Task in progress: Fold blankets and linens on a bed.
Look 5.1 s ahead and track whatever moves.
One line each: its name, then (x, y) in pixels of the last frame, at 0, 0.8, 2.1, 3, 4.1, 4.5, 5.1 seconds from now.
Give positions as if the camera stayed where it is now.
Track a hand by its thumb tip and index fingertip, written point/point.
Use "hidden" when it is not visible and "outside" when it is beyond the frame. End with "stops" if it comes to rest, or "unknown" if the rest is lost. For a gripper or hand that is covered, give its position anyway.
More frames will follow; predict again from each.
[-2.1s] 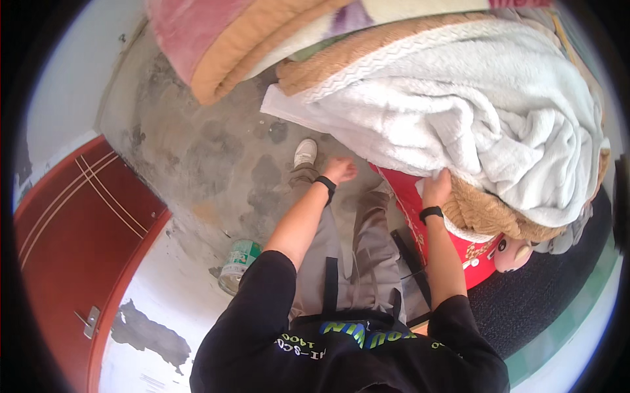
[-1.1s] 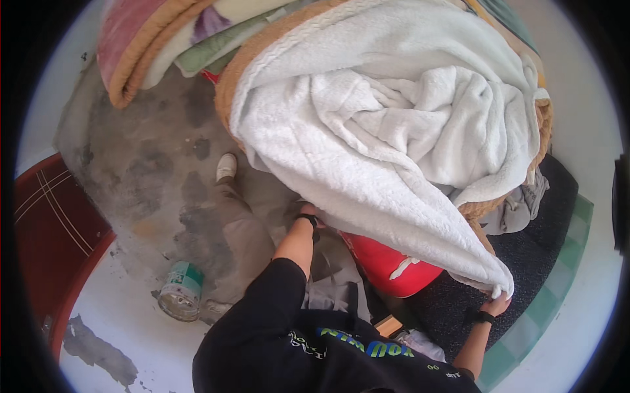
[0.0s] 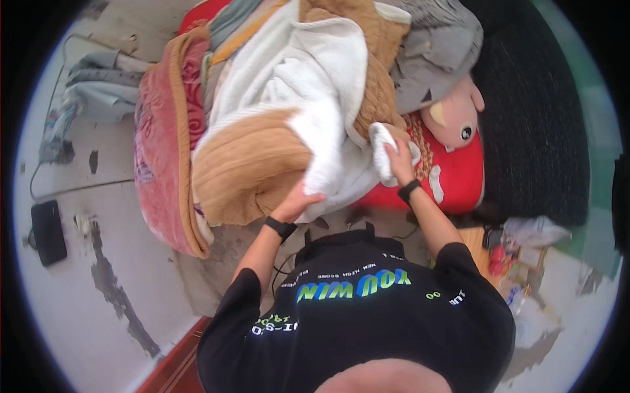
tan and white fleece blanket: (300, 123) (315, 125) (303, 131) (323, 115) (288, 137) (275, 123) (103, 159)
left hand: (326, 197)/(325, 173) (321, 192)/(331, 187) (335, 194)/(344, 168) (252, 199)/(257, 195) (164, 205)/(169, 202) (155, 150)/(157, 147) (43, 155)/(43, 152)
right hand: (386, 145)/(390, 137) (383, 162)/(373, 171) (345, 181)/(342, 180) unknown

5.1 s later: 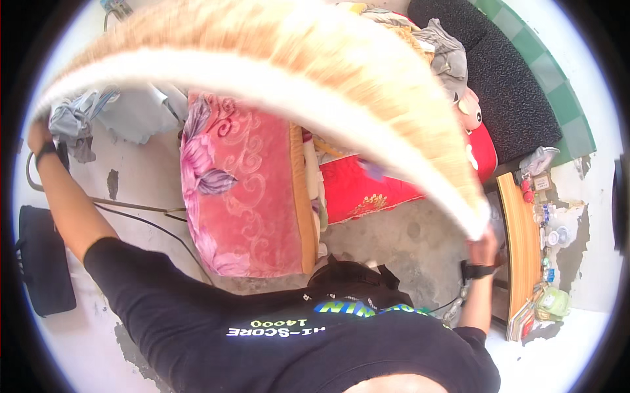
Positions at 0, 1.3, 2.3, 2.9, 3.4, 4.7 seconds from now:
tan and white fleece blanket: (315, 69) (257, 204) (270, 184) (294, 173) (329, 145) (381, 89)
left hand: (43, 134)/(42, 133) (148, 197)/(154, 190) (157, 200)/(154, 196) (256, 234)/(248, 217) (294, 205)/(281, 192) (425, 164)/(422, 161)
right hand: (483, 227)/(475, 215) (343, 338)/(344, 325) (296, 331)/(297, 324) (304, 302)/(308, 298) (415, 255)/(412, 255) (405, 66)/(404, 60)

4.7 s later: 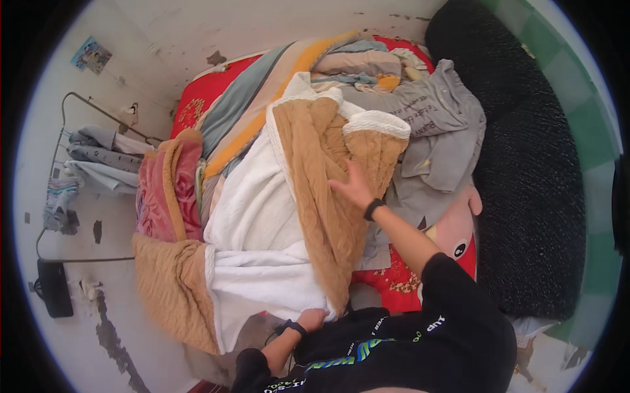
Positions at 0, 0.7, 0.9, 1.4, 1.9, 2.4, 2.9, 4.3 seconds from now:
tan and white fleece blanket: (281, 226) (297, 223) (306, 221) (307, 243) (317, 234) (320, 237) (334, 226) (287, 259)
left hand: (326, 319)/(329, 312) (266, 187)/(244, 173) (272, 194)/(257, 180) (287, 251)/(283, 247) (300, 206)/(295, 206) (233, 171)/(236, 164) (279, 198)/(279, 196) (315, 260)/(312, 248)
right hand: (338, 183)/(352, 162) (407, 272)/(415, 258) (354, 280)/(362, 259) (379, 243)/(377, 241) (367, 242)/(365, 229) (460, 213)/(473, 209) (439, 193)/(455, 196) (341, 256)/(342, 249)

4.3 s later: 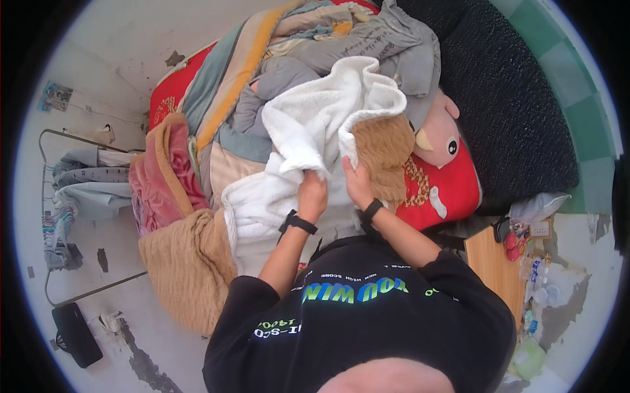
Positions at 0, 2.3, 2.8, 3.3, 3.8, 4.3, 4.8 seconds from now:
tan and white fleece blanket: (295, 187) (419, 155) (461, 80) (423, 110) (352, 130) (306, 175) (266, 204)
left hand: (322, 175)/(315, 168) (324, 53)/(317, 52) outside (360, 9)/(346, 4) (387, 126)/(388, 107) (306, 300)/(306, 301) (240, 300)/(243, 295)
right hand: (345, 159)/(343, 160) (515, 247)/(514, 241) (528, 212)/(527, 210) (504, 207)/(504, 207) (490, 193)/(488, 198) (406, 183)/(408, 187) (300, 240)/(291, 229)

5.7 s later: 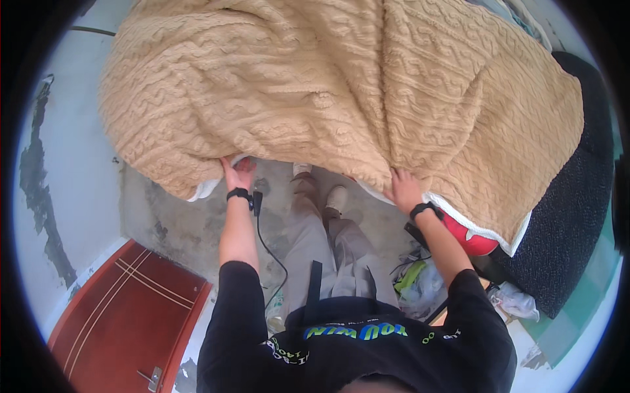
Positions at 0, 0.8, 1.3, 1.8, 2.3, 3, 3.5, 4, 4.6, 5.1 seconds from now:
tan and white fleece blanket: (345, 98) (329, 93) (293, 77) (247, 55) (269, 57) (264, 60) (226, 127) (250, 81) (268, 39) (257, 55)
left hand: (221, 157)/(238, 156) (195, 207)/(199, 203) (240, 226)/(247, 215) (141, 148)/(163, 157) (115, 77)/(120, 81) (131, 34)/(143, 38) (132, 6)/(146, 7) unknown
right hand: (390, 188)/(394, 174) (394, 198)/(395, 182) (246, 206)/(244, 211) (190, 108)/(210, 87) (190, 183)/(196, 175) (117, 200)/(126, 206) (83, 283)/(94, 283) (58, 287)/(66, 285) (74, 203)/(84, 190) (72, 202)/(82, 187)

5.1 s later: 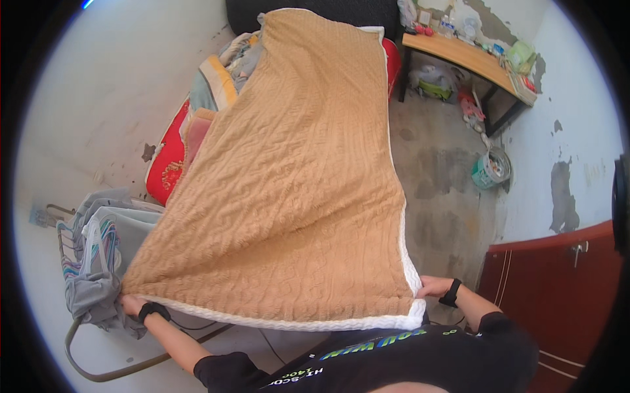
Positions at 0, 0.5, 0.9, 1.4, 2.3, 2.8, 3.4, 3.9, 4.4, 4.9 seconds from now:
tan and white fleece blanket: (305, 167) (304, 158) (300, 149) (314, 118) (308, 98) (312, 90) (313, 91) (309, 85) (301, 64) (285, 75)
left hand: (122, 293)/(126, 292) (184, 274)/(191, 270) (169, 253)/(171, 250) (109, 192)/(118, 189) (217, 57)/(210, 61) (373, 114)/(368, 117) (369, 97)/(364, 105) (361, 98)/(363, 104) (313, 33)/(309, 37) (292, 23)/(284, 27)
right hand: (414, 299)/(400, 291) (411, 291)/(404, 286) (445, 244)/(440, 233) (470, 147)/(470, 133) (409, 76)/(408, 80) (388, 88)/(393, 88) (393, 74)/(393, 77) (359, 39)/(357, 35) (361, 34)/(358, 33) (373, 34)/(370, 34)

